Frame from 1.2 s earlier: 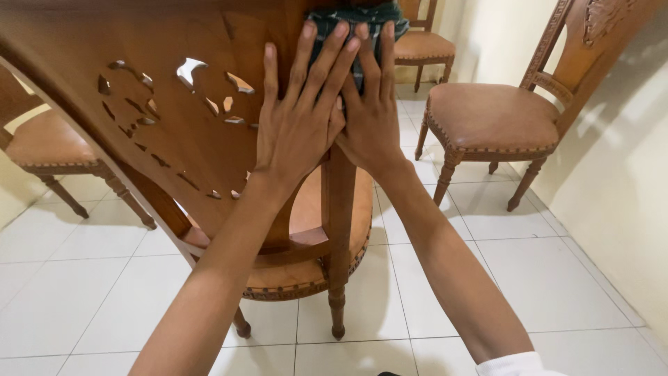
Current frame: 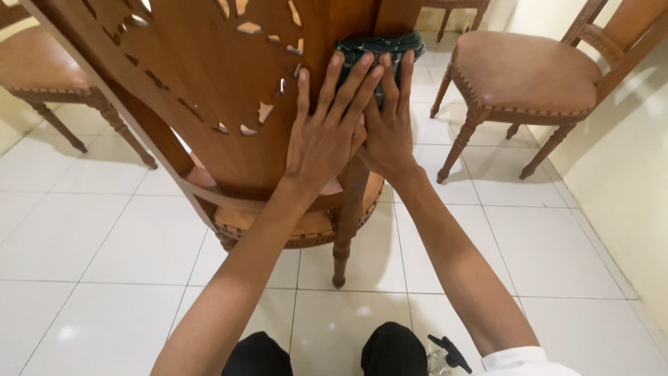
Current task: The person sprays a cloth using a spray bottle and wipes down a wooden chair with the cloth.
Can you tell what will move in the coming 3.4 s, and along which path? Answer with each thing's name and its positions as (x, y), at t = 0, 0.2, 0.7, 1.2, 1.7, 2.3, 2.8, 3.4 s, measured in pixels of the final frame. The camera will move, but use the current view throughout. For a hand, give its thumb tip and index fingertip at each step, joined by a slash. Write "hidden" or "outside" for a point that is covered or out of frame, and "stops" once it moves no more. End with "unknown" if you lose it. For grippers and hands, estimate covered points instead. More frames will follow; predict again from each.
dark green plaid cloth: (378, 57) (379, 66) (377, 95) (367, 133) (364, 150) (363, 167) (358, 163) (363, 138)
left hand: (358, 109)/(376, 70) (359, 116)/(376, 78) (361, 139)/(375, 107) (353, 170)/(365, 141) (348, 185)/(360, 158) (363, 192)/(349, 161) (364, 182)/(334, 154) (370, 150)/(340, 123)
right hand: (344, 110)/(364, 67) (347, 115)/(365, 76) (348, 136)/(364, 104) (342, 169)/(359, 139) (347, 194)/(355, 158) (363, 187)/(401, 159) (361, 183)/(382, 160) (346, 164)/(388, 141)

